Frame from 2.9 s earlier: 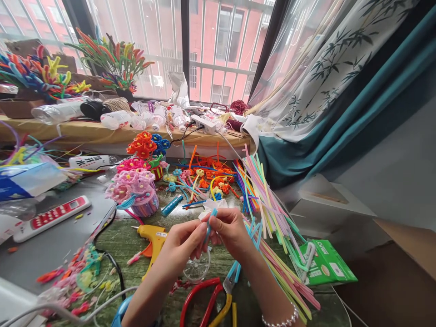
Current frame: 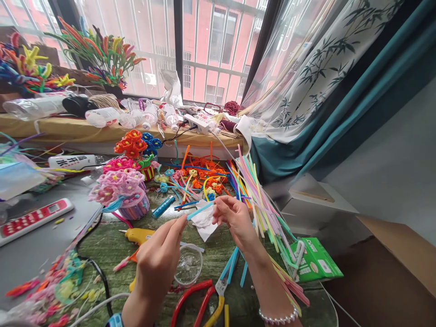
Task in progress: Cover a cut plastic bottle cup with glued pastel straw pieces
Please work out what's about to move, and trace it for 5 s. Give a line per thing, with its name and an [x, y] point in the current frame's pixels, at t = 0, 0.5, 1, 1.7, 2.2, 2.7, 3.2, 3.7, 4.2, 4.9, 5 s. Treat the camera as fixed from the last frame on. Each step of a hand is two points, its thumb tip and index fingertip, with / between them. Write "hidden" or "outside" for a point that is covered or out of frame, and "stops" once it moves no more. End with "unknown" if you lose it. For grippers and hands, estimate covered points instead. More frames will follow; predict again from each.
light blue straw piece: [200, 211] [204, 217] [205, 218] [199, 221] [196, 225] [199, 229] [200, 229] [199, 228] [200, 224] [246, 248] hidden
left hand: [179, 226]/[187, 218] [189, 224]/[189, 220] [190, 226]/[192, 223] [192, 225]/[194, 227] [192, 226]/[194, 229] [195, 231]/[199, 232] [195, 230]/[199, 231] [194, 230]/[199, 230] [191, 229]/[195, 226] [191, 226]/[194, 223] [194, 230]/[196, 229]
right hand: [213, 203]/[211, 205] [199, 220]/[199, 216] [201, 224]/[200, 217] [199, 224]/[198, 228] [194, 228]/[195, 232] [196, 230]/[198, 244] [196, 232]/[199, 245] [194, 232]/[196, 242] [203, 221]/[203, 234] [247, 250]/[245, 245] [266, 254]/[261, 251]

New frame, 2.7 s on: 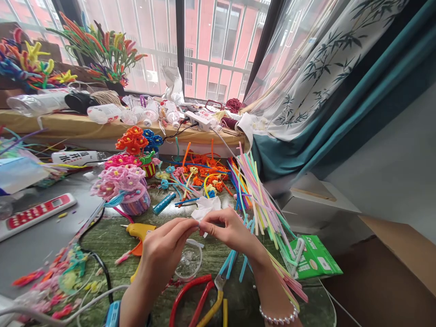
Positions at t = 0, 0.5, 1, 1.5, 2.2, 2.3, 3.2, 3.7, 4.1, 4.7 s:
light blue straw piece: [199, 224] [199, 225] [198, 224] [200, 220] [246, 244] hidden hidden hidden hidden hidden
pink straw piece: hidden hidden hidden hidden hidden hidden hidden [279, 263] [260, 253] [221, 243]
left hand: [194, 226]/[199, 227] [194, 225]/[199, 226] [193, 226]/[199, 226] [191, 224]/[195, 222] [191, 221]/[194, 219] [193, 225]/[196, 224] [245, 265]/[250, 262] [250, 252]/[254, 259] [248, 227]/[251, 233] [207, 241]/[211, 234]
right hand: [196, 225]/[197, 239] [196, 227]/[199, 240] [194, 227]/[196, 237] [203, 216]/[202, 229] [246, 246]/[245, 241] [265, 251]/[260, 247] [276, 248]/[272, 258] [306, 284]/[297, 285] [281, 281]/[273, 281] [254, 256]/[240, 248]

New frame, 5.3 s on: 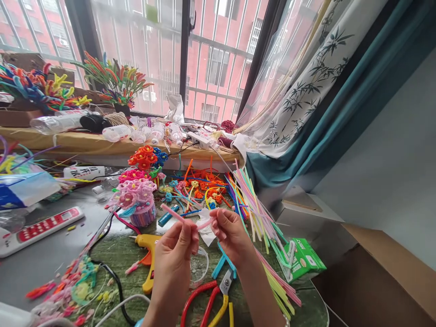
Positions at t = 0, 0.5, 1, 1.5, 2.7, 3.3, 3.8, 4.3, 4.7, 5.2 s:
pink straw piece: [191, 225] [201, 222] [205, 231] [201, 232] [198, 229] [198, 229] [198, 229] [194, 229] [187, 236] [186, 238]
left hand: [192, 224]/[195, 227] [204, 230]/[206, 249] [207, 233]/[201, 256] [206, 235]/[205, 245] [193, 245]/[196, 230] [190, 246]/[195, 234] [187, 246]/[193, 234] [187, 238]/[188, 236] [187, 238]/[187, 246] [185, 243]/[186, 246]
right hand: [218, 211]/[210, 217] [204, 219]/[196, 224] [206, 222]/[198, 228] [205, 216]/[200, 224] [201, 215]/[196, 222] [204, 213]/[199, 220] [205, 212]/[199, 219] [204, 214]/[198, 220] [185, 239]/[187, 242] [187, 240]/[187, 249]

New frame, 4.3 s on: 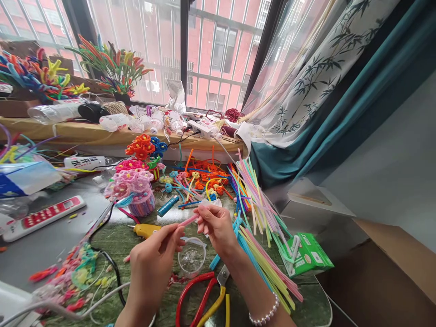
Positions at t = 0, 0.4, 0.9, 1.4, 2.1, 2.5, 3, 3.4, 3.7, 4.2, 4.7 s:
pink straw piece: [189, 222] [182, 229] [181, 231] [180, 234] [181, 235] [182, 225] [178, 226] [182, 227] [180, 226] [176, 228] [174, 229]
left hand: [181, 231]/[183, 228] [181, 230]/[182, 238] [178, 236]/[180, 239] [181, 234]/[181, 238] [188, 238]/[183, 238] [181, 229]/[180, 226] [176, 234]/[176, 229] [176, 230]/[173, 222] [169, 231]/[167, 225] [168, 229]/[166, 227] [165, 229]/[162, 230]
right hand: [199, 206]/[194, 212] [180, 232]/[182, 235] [182, 232]/[182, 241] [181, 235]/[180, 242] [182, 237]/[178, 243] [182, 230]/[182, 235] [190, 228]/[191, 224] [191, 228]/[190, 225] [188, 234]/[190, 225] [185, 236]/[187, 227] [186, 232]/[184, 231]

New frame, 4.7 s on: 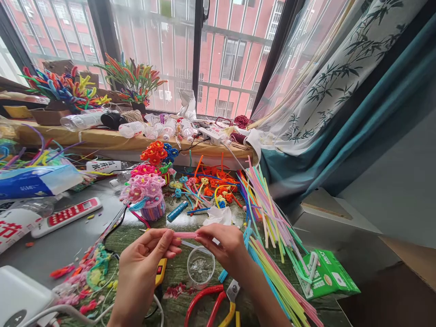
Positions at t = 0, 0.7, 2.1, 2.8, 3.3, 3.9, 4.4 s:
pink straw piece: [186, 235] [195, 221] [188, 226] stops
yellow hot glue gun: [161, 254] [161, 245] hidden hidden [155, 255] [155, 255] [151, 254]
left hand: [177, 235]/[174, 236] [162, 260]/[157, 262] unknown
right hand: [197, 239]/[195, 238] [209, 227]/[206, 225] [201, 230]/[198, 231] stops

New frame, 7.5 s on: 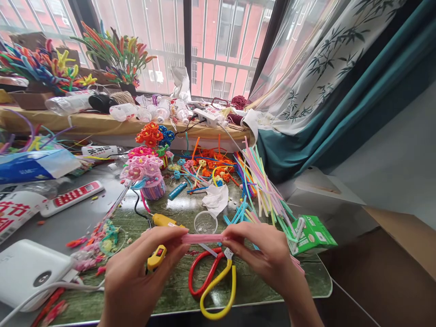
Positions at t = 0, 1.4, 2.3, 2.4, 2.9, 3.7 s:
pink straw piece: [204, 239] [221, 237] [229, 232] [229, 231] [224, 229] [216, 227]
left hand: [185, 245]/[185, 236] [195, 244]/[196, 241] [204, 231]/[208, 235] [203, 230]/[207, 234] [202, 232]/[207, 235] [203, 241]/[211, 232]
right hand: [225, 243]/[225, 244] [239, 244]/[237, 242] [240, 235]/[237, 241] [237, 233]/[235, 241] [229, 231]/[227, 238] [219, 231]/[216, 231]

